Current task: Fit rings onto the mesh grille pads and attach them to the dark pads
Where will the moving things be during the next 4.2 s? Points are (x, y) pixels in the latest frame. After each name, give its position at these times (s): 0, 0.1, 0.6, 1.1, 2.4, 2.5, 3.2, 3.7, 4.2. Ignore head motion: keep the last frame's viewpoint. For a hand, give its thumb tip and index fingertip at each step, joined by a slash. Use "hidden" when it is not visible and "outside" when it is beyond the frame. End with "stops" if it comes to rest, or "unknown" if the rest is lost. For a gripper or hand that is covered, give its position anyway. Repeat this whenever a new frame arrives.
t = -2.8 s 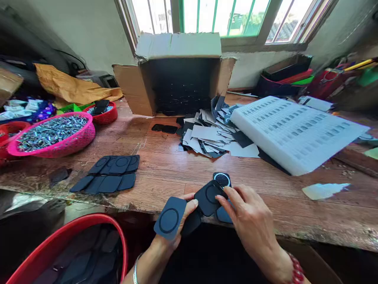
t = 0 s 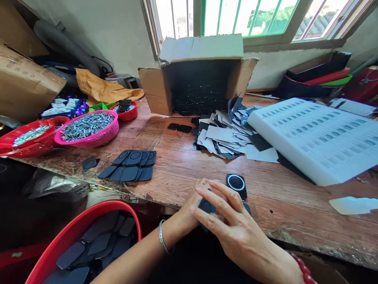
dark square cover with embossed circle: (206, 208) (211, 212) (235, 234) (276, 225) (227, 186) (227, 184) (235, 178) (222, 207) (224, 207)
hinged mesh grille pad with silver ring: (238, 197) (238, 197) (238, 197) (240, 199) (200, 197) (199, 196) (195, 199) (209, 215) (212, 216)
left hand: (222, 201)/(223, 195) (222, 200)/(226, 194) (247, 240)/(252, 216) (237, 199)/(239, 198) (200, 190)/(200, 189) (200, 189)/(200, 187) (197, 194)/(199, 193) (212, 210)/(221, 208) (215, 212)/(223, 209)
right hand: (216, 217)/(195, 212) (222, 223)/(208, 220) (258, 251)/(233, 252) (303, 241)/(304, 242) (225, 190)/(223, 182) (222, 190)/(222, 179) (236, 178)/(240, 186) (227, 203)/(231, 213) (228, 203)/(227, 208)

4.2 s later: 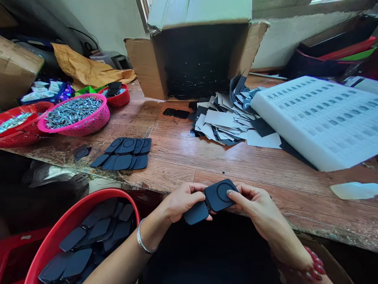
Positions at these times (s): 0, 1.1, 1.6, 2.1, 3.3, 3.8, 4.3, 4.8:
dark square cover with embossed circle: (221, 195) (220, 195) (219, 192) (218, 192) (223, 189) (224, 194) (217, 199) (126, 141)
hinged mesh grille pad with silver ring: (209, 204) (207, 204) (206, 202) (206, 203) (213, 203) (214, 210) (207, 214) (123, 153)
left hand: (211, 200)/(220, 196) (212, 196)/(217, 194) (212, 196)/(217, 191) (212, 195)/(218, 188) (217, 196)/(220, 185) (217, 199)/(219, 189) (208, 195)/(215, 203) (115, 145)/(119, 145)
right hand: (226, 190)/(224, 195) (224, 190)/(229, 201) (224, 190)/(229, 203) (226, 189)/(230, 202) (241, 191)/(238, 190) (230, 185)/(227, 183) (219, 173)/(224, 194) (212, 182)/(212, 179)

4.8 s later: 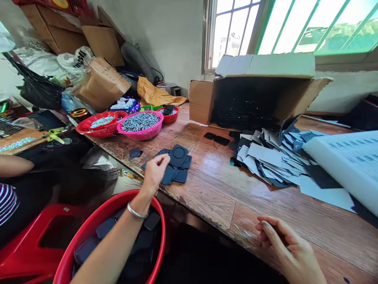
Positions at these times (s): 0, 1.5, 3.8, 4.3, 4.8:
left hand: (171, 156)/(171, 156) (178, 171)/(175, 170) (247, 129)/(243, 129) unknown
right hand: (261, 223)/(257, 220) (176, 174)/(175, 169) (324, 247)/(314, 237) (329, 248)/(318, 240) (328, 248)/(314, 241)

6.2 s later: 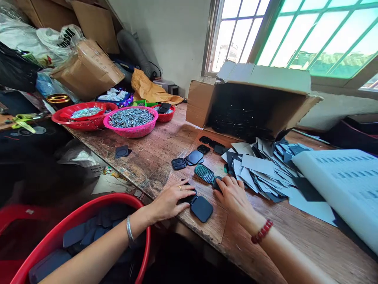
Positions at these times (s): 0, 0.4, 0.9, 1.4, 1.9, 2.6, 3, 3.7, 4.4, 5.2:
hinged black mesh grille pad: (211, 180) (255, 229) (275, 246) (278, 247) (272, 246) (276, 248) stops
hinged black mesh grille pad: (194, 200) (209, 209) (250, 238) (247, 235) (248, 236) (251, 235) stops
hinged black mesh grille pad: (187, 161) (187, 161) (187, 161) (187, 161) (187, 161) (187, 161) (193, 154) (221, 207) (221, 211) (221, 211)
hinged black mesh grille pad: (200, 153) (200, 153) (200, 153) (200, 153) (200, 153) (200, 153) (200, 153) (190, 162) (190, 181) (194, 187)
left hand: (187, 206)/(198, 195) (216, 224)/(218, 212) (257, 261)/(265, 227) (254, 254)/(257, 221) (259, 267)/(256, 218) (225, 190)/(223, 170) (198, 158)/(196, 152) (193, 169)/(194, 162) (189, 176)/(195, 181) (195, 196)/(198, 181)
right hand: (217, 188)/(216, 184) (255, 245)/(257, 233) (278, 265)/(276, 251) (269, 255)/(276, 224) (258, 258)/(269, 220) (279, 249)/(282, 225) (288, 250)/(281, 235) (227, 227)/(217, 210) (284, 268)/(277, 249) (308, 273)/(300, 262)

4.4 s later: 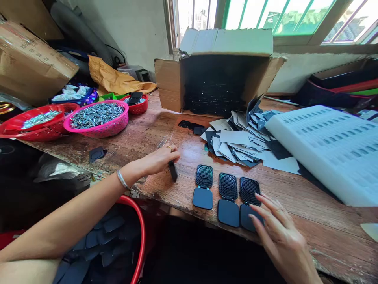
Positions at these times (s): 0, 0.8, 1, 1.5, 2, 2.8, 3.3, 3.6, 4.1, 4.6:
hinged black mesh grille pad: (203, 187) (203, 187) (203, 187) (203, 187) (205, 187) (211, 190) stops
hinged black mesh grille pad: (172, 167) (178, 172) (177, 175) (176, 176) (185, 178) (190, 189) stops
hinged black mesh grille pad: (198, 131) (198, 131) (198, 131) (198, 131) (198, 131) (199, 131) (191, 130) (174, 143) (169, 153) (172, 176)
left hand: (169, 163)/(175, 166) (178, 179)/(180, 165) (170, 179)/(185, 179) (183, 183)/(188, 172) (198, 187)/(201, 174) (195, 137)/(199, 131) (186, 132)/(188, 133) (169, 140)/(168, 143) (162, 152)/(162, 151) (175, 182)/(179, 175)
right hand: (255, 218)/(248, 206) (275, 217)/(269, 210) (275, 216)/(269, 210) (260, 213)/(260, 195) (246, 205)/(244, 187) (255, 201)/(252, 187) (254, 202)/(249, 192) (254, 202)/(249, 191) (253, 201)/(248, 192) (252, 202)/(249, 188)

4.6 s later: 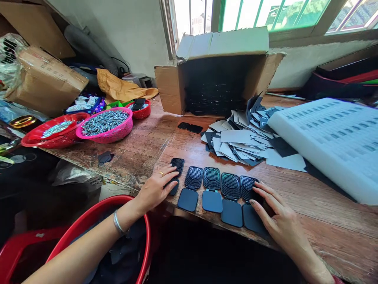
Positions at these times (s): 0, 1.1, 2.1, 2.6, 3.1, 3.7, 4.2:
small translucent white glue bottle: outside outside outside (338, 207) (318, 210) (294, 178) (284, 173)
left hand: (176, 182)/(180, 175) (195, 211)/(201, 184) (256, 223)/(257, 200) (259, 230)/(257, 201) (260, 230)/(258, 202) (263, 232)/(259, 201) (263, 232)/(260, 201)
right hand: (254, 201)/(251, 187) (213, 214)/(210, 195) outside (320, 208)/(310, 199) (296, 207)/(289, 198) (286, 175)/(290, 186) (279, 167)/(286, 181)

